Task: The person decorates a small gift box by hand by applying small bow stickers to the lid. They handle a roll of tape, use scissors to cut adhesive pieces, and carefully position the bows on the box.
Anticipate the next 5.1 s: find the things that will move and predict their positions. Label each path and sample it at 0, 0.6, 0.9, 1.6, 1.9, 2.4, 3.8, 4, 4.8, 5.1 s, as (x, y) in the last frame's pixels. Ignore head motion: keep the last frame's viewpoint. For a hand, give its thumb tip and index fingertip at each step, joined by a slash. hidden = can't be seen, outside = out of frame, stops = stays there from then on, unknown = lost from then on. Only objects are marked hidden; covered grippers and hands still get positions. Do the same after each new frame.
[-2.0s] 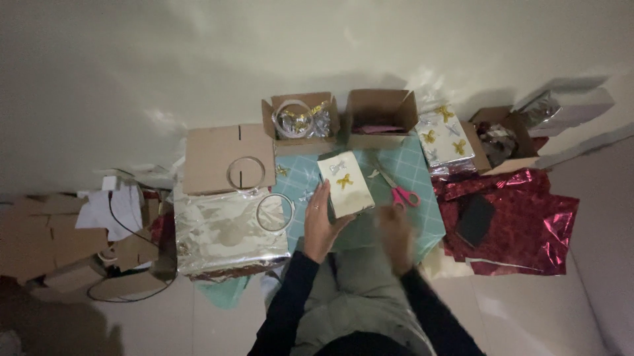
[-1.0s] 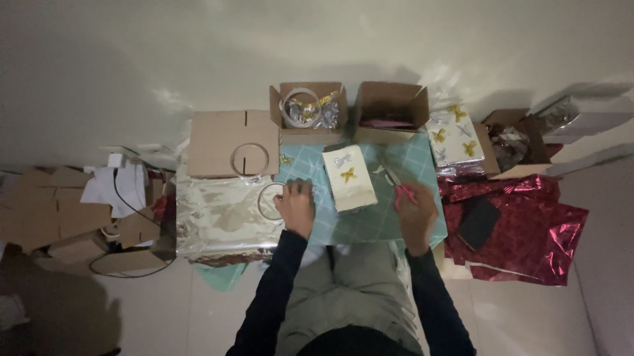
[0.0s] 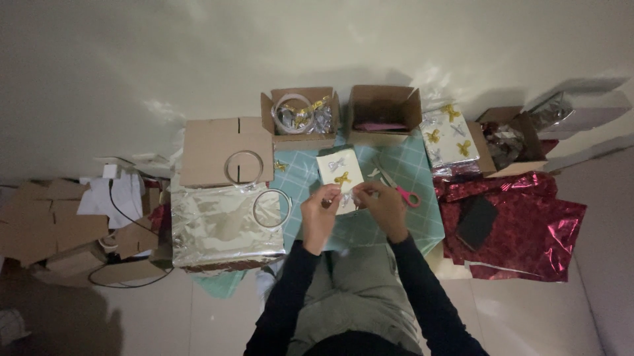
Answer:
left hand: (341, 196)/(339, 186) (345, 201)/(347, 196) (349, 201)/(346, 204) (352, 203)/(350, 196) (354, 210)/(354, 199) (353, 220)/(353, 203) (349, 199)/(348, 195) (349, 196)/(349, 192) (355, 201)/(356, 195) (355, 203)/(356, 195)
right hand: (355, 194)/(355, 191) (354, 193)/(355, 190) (355, 192)/(354, 190) (362, 203)/(356, 195) (365, 198)/(360, 193) (361, 206)/(354, 199) (360, 196)/(352, 188) (360, 195)/(357, 183) (363, 195)/(358, 193) (367, 195)/(352, 189)

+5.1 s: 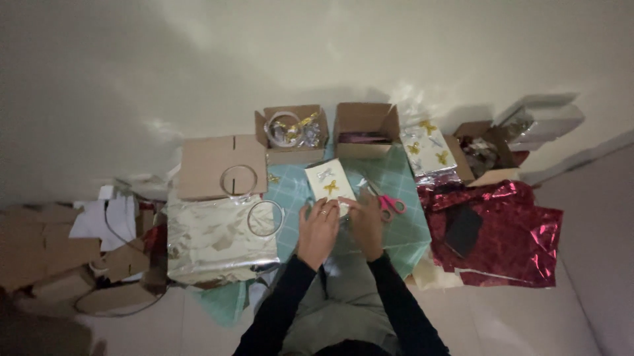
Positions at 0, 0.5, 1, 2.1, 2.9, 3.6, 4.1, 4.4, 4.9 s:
left hand: (338, 215)/(338, 207) (305, 218)/(305, 205) (311, 222)/(311, 209) (338, 220)/(336, 210) stops
right hand: (350, 208)/(335, 204) (340, 203)/(339, 196) (329, 208)/(328, 199) (326, 197)/(344, 184) stops

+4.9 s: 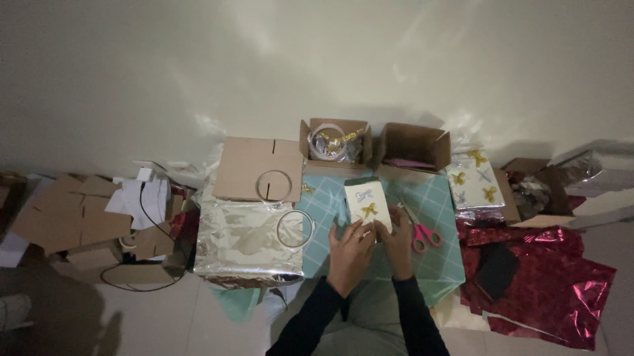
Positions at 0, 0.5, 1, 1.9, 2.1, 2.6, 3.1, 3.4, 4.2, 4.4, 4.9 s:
left hand: (372, 243)/(376, 234) (372, 241)/(377, 232) (370, 246)/(376, 234) (372, 245)/(373, 233) (373, 246)/(372, 238) (359, 230)/(364, 222) (362, 233)/(364, 226) (364, 230)/(365, 226) (367, 221)/(366, 221) (368, 220)/(369, 214) (368, 221)/(366, 215)
right hand: (371, 216)/(389, 205) (370, 214)/(392, 202) (370, 219)/(396, 201) (369, 219)/(398, 202) (371, 221)/(399, 203) (384, 216)/(397, 202) (373, 225)/(374, 223) (377, 225)/(376, 222) (374, 210)/(372, 206) (375, 212)/(374, 212) (377, 207)/(378, 202)

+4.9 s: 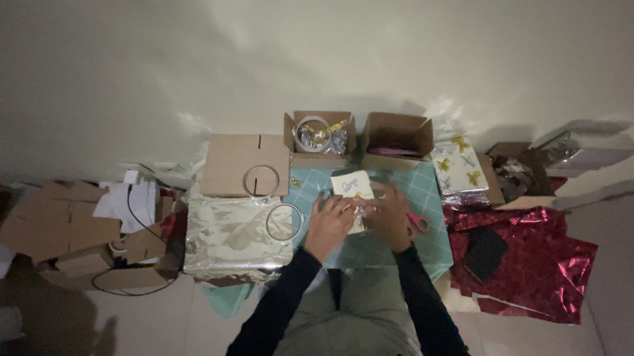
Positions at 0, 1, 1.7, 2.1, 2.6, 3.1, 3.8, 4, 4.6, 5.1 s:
left hand: (355, 215)/(353, 210) (358, 211)/(353, 210) (348, 203)/(347, 199) (325, 208)/(328, 193) (358, 238)/(359, 229) (358, 240)/(360, 230) (356, 226)/(356, 215) stops
right hand: (364, 201)/(365, 196) (348, 194)/(347, 192) (354, 205)/(356, 198) (361, 214)/(360, 201) (370, 229)/(371, 219) (360, 216)/(366, 206) (357, 204)/(365, 203) (360, 210)/(366, 208) (358, 205)/(359, 204) (358, 212)/(359, 208)

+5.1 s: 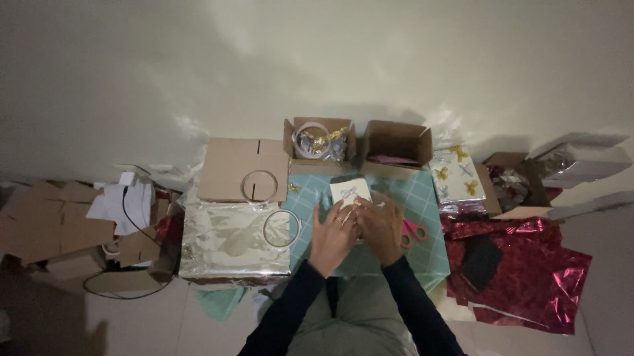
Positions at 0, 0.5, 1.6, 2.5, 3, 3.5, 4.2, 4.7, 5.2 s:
small foil-wrapped gift box: (352, 200) (352, 200) (352, 200) (352, 200) (335, 227) (335, 227) (342, 225) (339, 237) (342, 233)
left hand: (357, 225)/(356, 215) (351, 216)/(351, 213) (344, 208)/(347, 203) (325, 243)/(328, 231) (336, 253)/(315, 227) (344, 259)/(354, 231) (349, 249)/(350, 230) (317, 236)/(314, 223) (334, 249)/(338, 233)
right hand: (358, 214)/(359, 210) (351, 205)/(353, 209) (358, 199)/(366, 188) (340, 266)/(375, 227) (339, 264)/(335, 254) (361, 276)/(350, 271) (350, 233)/(352, 225) (355, 236)/(360, 228) (354, 236)/(356, 229)

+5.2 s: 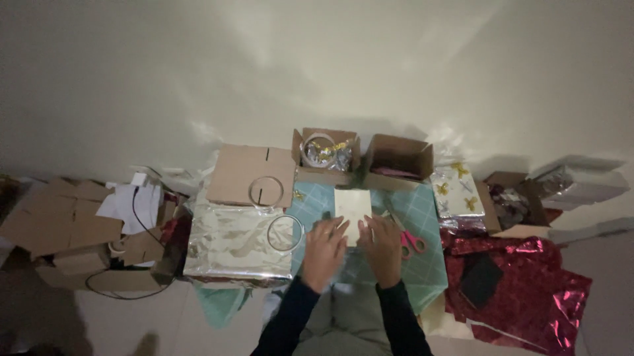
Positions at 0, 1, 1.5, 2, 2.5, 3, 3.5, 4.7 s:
left hand: (343, 240)/(347, 224) (353, 236)/(356, 221) (346, 262)/(340, 232) outside/(323, 327) (329, 228)/(326, 207) (339, 233)/(335, 214) (341, 233)/(336, 214) (279, 231)/(276, 223)
right hand: (362, 230)/(365, 222) (362, 235)/(363, 225) (368, 234)/(378, 215) (414, 224)/(432, 208) (398, 225)/(404, 211) (371, 228)/(373, 212) (373, 225)/(375, 209) (389, 231)/(394, 218)

